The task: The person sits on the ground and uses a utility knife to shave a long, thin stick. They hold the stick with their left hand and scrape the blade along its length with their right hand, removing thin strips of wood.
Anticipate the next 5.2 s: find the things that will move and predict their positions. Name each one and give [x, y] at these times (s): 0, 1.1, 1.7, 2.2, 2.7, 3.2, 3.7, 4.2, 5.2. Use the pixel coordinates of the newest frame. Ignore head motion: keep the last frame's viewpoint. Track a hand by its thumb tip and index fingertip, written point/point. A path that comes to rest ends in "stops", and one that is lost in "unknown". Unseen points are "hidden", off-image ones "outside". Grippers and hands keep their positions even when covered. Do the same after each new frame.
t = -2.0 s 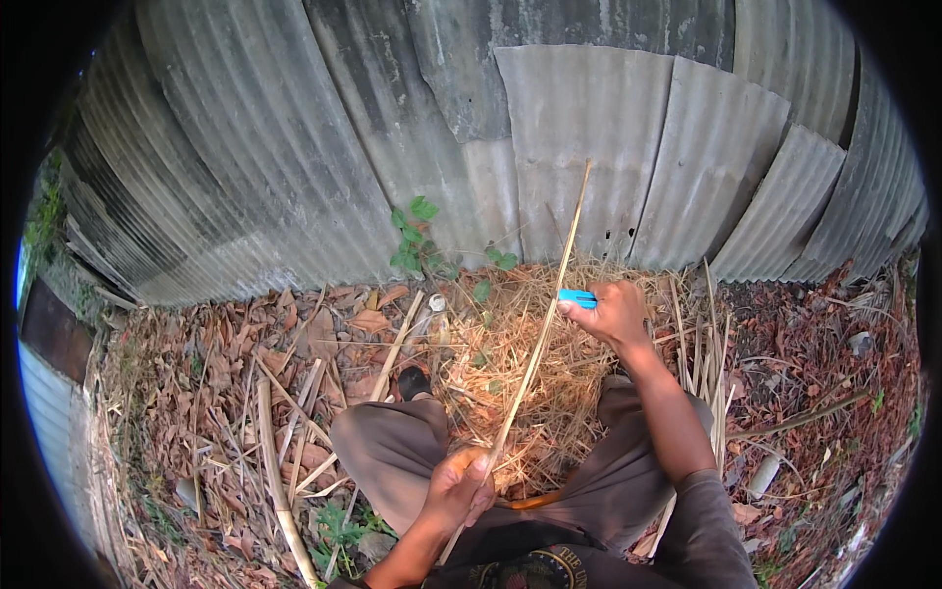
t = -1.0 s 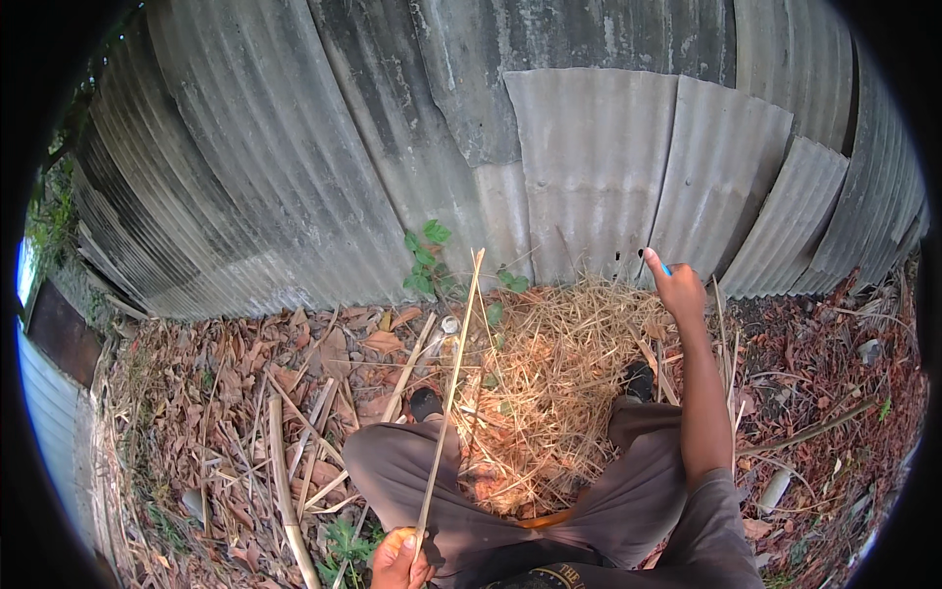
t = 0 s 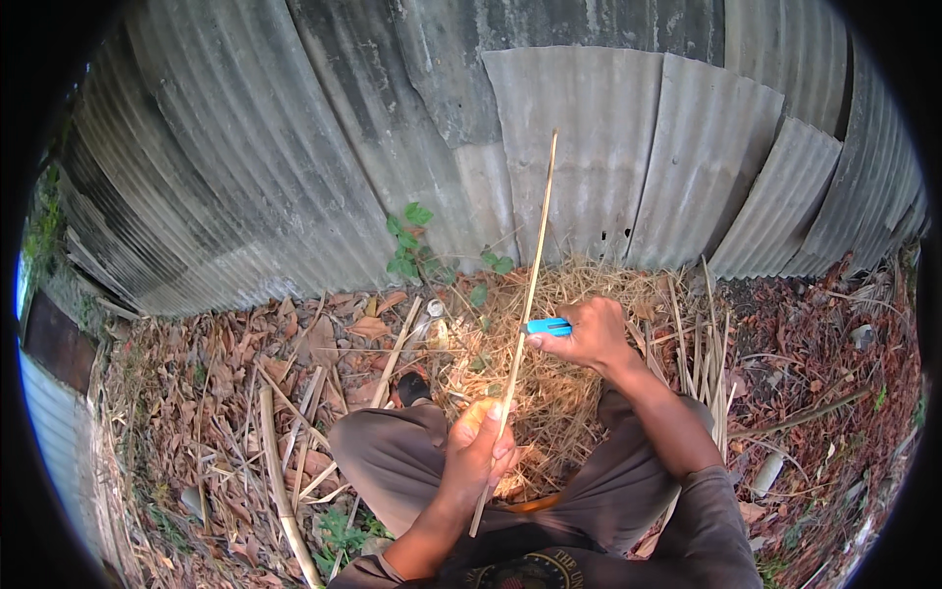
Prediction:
long thin bamboo stick: [523, 336] [512, 355] [549, 406] [415, 416] [494, 308] [500, 330] [519, 338] [533, 366] [516, 362]
blue utility knife: [551, 327] [536, 353] [642, 248] [631, 265] [519, 388] [520, 381] [546, 340] [573, 317] [556, 297]
left hand: [489, 402]/[511, 403] [474, 445]/[493, 447] [450, 539]/[457, 543] [398, 517]/[403, 517] [480, 415]/[481, 413] [478, 421]/[488, 419] [487, 434]/[495, 431] [485, 487]/[488, 487] [462, 496]/[456, 486]
right hand: [525, 350]/[569, 340] [523, 361]/[565, 346] [622, 248]/[648, 262] [611, 259]/[641, 287] [504, 415]/[551, 382] [505, 405]/[554, 378] [526, 367]/[566, 342] [558, 314]/[594, 314] [528, 305]/[538, 322]

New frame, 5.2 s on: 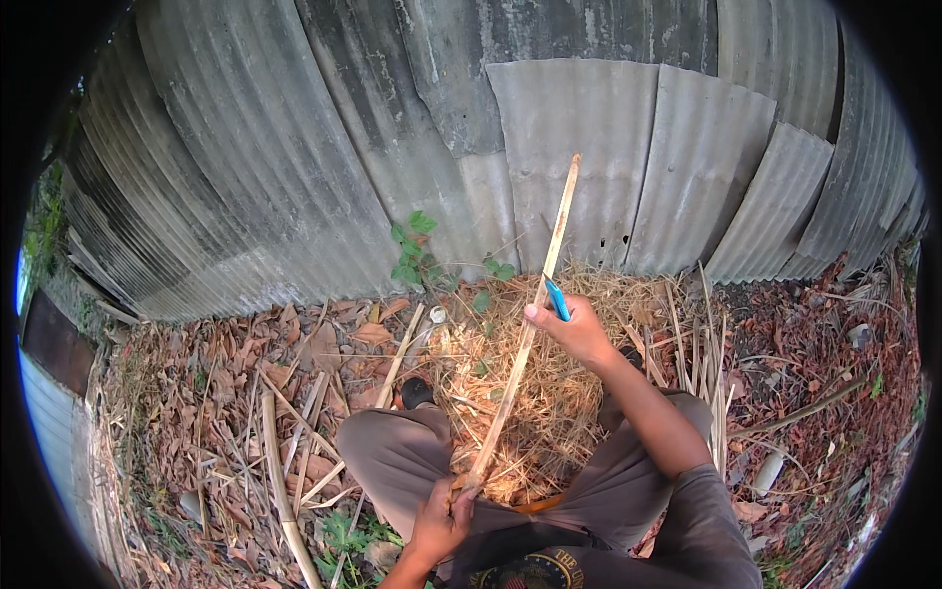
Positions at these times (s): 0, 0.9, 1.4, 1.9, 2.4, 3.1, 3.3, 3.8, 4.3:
long thin bamboo stick: [520, 362] [485, 329] [490, 324] [502, 350] [514, 358] [546, 396] [550, 401] [468, 375] [494, 321]
blue utility knife: [558, 299] [514, 376] [515, 382] [528, 354] [544, 330] [609, 269] [619, 262] [569, 305] [528, 372]
left hand: [469, 494]/[462, 484] [471, 411]/[485, 416] [478, 410]/[492, 409] [484, 436]/[500, 435] [488, 457]/[496, 453] [477, 527]/[484, 528] [466, 546]/[473, 546] [447, 486]/[461, 486] [483, 396]/[501, 397]
right hand: [532, 306]/[541, 323] [498, 391]/[541, 375] [499, 406]/[542, 375] [510, 374]/[553, 355] [520, 351]/[566, 339] [585, 274]/[618, 284] [601, 259]/[631, 276] [551, 310]/[590, 323] [512, 395]/[548, 369]

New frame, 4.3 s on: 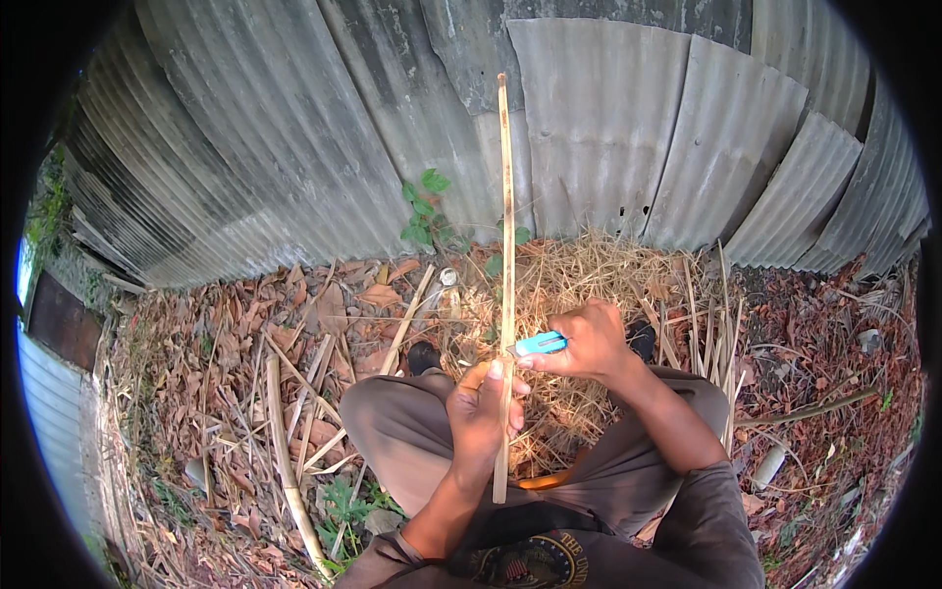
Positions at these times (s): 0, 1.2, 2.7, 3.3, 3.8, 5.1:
long thin bamboo stick: [508, 287] [524, 303] [553, 351] [563, 378] [503, 322] [548, 325]
blue utility knife: [542, 343] [550, 332] [610, 262] [658, 203] [578, 294] [583, 273]
left hand: [492, 368]/[511, 369] [499, 388]/[515, 388] [470, 505]/[477, 506] [444, 540]/[451, 539] [481, 418]/[489, 417] [512, 425]/[523, 431]
right hand: [523, 367]/[563, 341] [534, 341]/[580, 326] [589, 270]/[626, 271] [642, 198]/[665, 226] [559, 307]/[611, 313] [561, 283]/[603, 288]

